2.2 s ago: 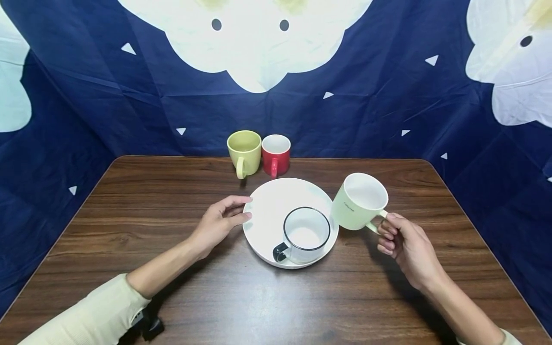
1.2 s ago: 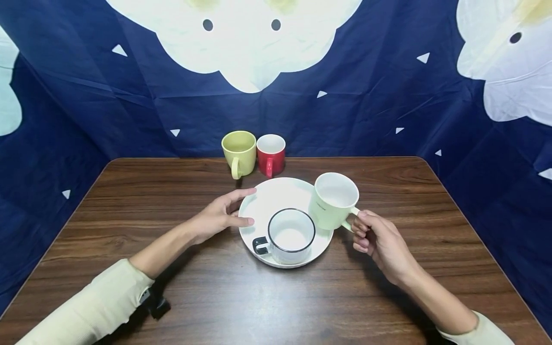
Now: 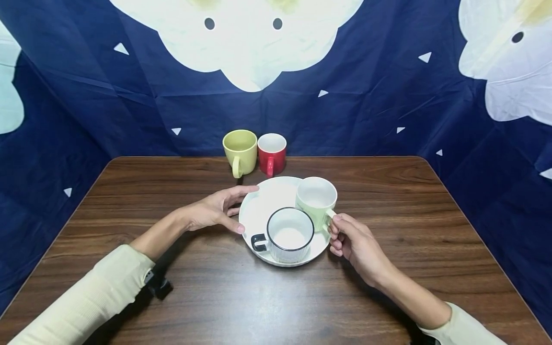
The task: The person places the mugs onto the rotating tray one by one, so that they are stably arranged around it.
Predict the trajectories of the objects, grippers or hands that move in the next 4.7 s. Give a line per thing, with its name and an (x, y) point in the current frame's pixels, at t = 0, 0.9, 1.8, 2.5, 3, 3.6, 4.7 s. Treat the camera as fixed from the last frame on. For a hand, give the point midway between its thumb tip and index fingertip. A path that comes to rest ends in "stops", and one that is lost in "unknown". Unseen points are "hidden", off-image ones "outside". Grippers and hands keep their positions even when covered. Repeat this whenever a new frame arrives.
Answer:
left hand: (244, 210) (243, 210) (243, 209) (243, 209) (241, 208) (226, 178) (232, 166)
right hand: (327, 227) (312, 241) (313, 240) (340, 213) (337, 212) (329, 223) (324, 232)

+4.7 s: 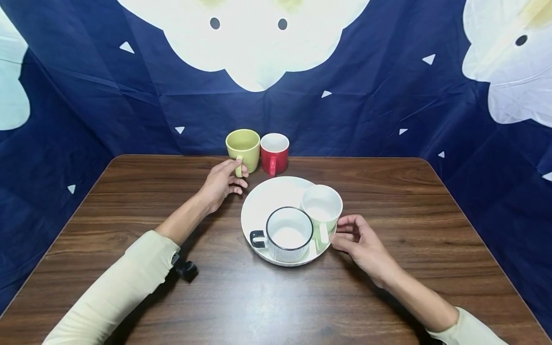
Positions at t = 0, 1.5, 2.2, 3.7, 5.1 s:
pale mint green mug: (321, 209) (320, 203) (318, 198) (313, 192) (311, 190)
yellow-green mug: (243, 151) (239, 156) (229, 158) (230, 176) (247, 193)
white enamel mug with black rim: (289, 234) (299, 233) (304, 232) (312, 227) (314, 226)
left hand: (235, 165) (214, 165) (200, 170) (192, 193) (207, 212)
right hand: (326, 232) (327, 219) (327, 212) (325, 203) (327, 207)

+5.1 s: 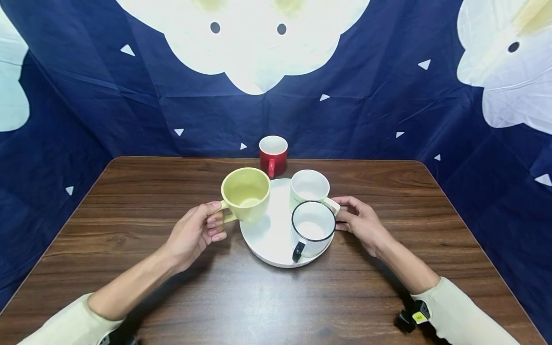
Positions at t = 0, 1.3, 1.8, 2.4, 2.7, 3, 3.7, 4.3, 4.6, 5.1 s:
pale mint green mug: (309, 192) (307, 190) (303, 188) (298, 186) (295, 185) (294, 185) stops
yellow-green mug: (247, 195) (259, 211) (268, 220) (277, 225) (284, 230) (286, 231) (286, 232) (286, 231) stops
white enamel mug with black rim: (312, 227) (314, 226) (316, 221) (319, 216) (319, 213) (320, 212) stops
left hand: (207, 213) (220, 228) (227, 233) (235, 239) (241, 245) (242, 248) (243, 248) (247, 244) (249, 247) (253, 249)
right hand: (325, 208) (326, 222) (326, 216) (325, 209) (325, 207) (324, 206) (321, 202) stops

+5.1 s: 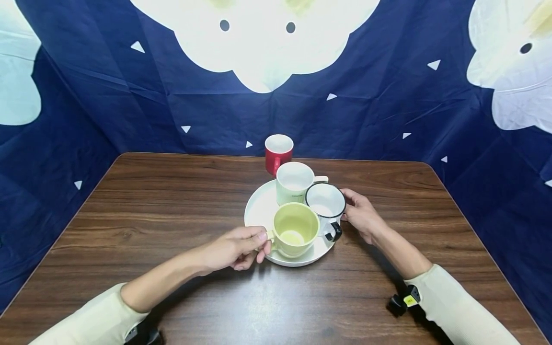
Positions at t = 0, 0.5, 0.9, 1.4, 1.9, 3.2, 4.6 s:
left hand: (259, 247) (261, 248) (262, 248) (252, 233) (243, 206) (255, 168) (271, 166)
right hand: (325, 201) (325, 201) (327, 201) (330, 206) (333, 215) (332, 224) (332, 221)

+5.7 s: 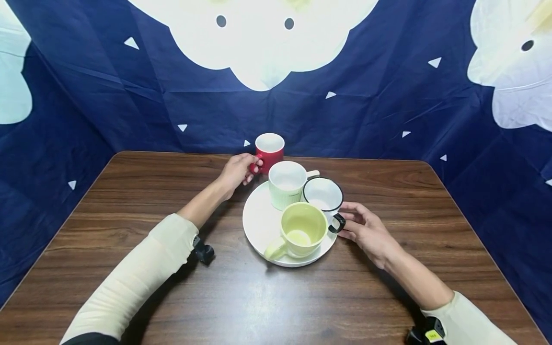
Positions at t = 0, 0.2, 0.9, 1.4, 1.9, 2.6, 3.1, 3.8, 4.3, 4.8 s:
pale mint green mug: (287, 185) (286, 185) (283, 185) (279, 187) (277, 188) stops
yellow-green mug: (303, 229) (304, 229) (308, 228) (312, 226) (314, 225) stops
red mug with white inside: (270, 153) (268, 153) (263, 156) (256, 156) (243, 160) (237, 170) (230, 175) (222, 181) (221, 190) (222, 197)
white enamel mug with black rim: (323, 200) (322, 199) (320, 194) (317, 191) (315, 188) stops
left hand: (251, 162) (245, 161) (240, 160) (235, 158) (221, 166) (210, 178) (202, 184) (187, 194) (184, 203) (184, 211)
right hand: (330, 216) (330, 214) (328, 208) (327, 205) (326, 202) (324, 199) (325, 201) (333, 215) (330, 225) (328, 228)

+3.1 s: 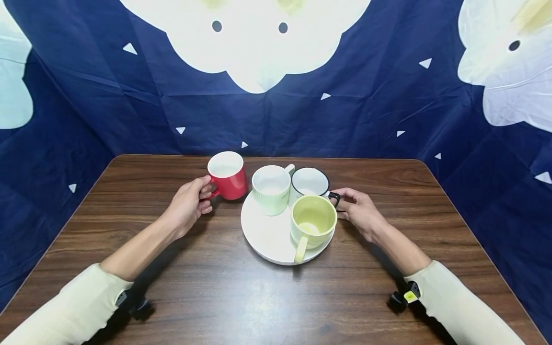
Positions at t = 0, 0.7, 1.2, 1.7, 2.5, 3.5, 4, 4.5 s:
pale mint green mug: (271, 190) (271, 190) (271, 190) (271, 190) (267, 191) (264, 194) (262, 193) (261, 197)
yellow-green mug: (312, 222) (312, 222) (312, 222) (312, 222) (316, 217) (318, 212) stops
red mug with white inside: (228, 175) (219, 181) (219, 190) (219, 197) (225, 208) (243, 218) (260, 227) (276, 229)
white enamel mug with black rim: (310, 186) (310, 186) (310, 186) (310, 186) (304, 185) (299, 184) (296, 183) (294, 183)
left hand: (200, 185) (185, 194) (183, 204) (183, 211) (187, 223) (204, 233) (221, 243) (238, 249)
right hand: (322, 200) (329, 214) (326, 224) (324, 227) (325, 217) (325, 209) (323, 205) (323, 203)

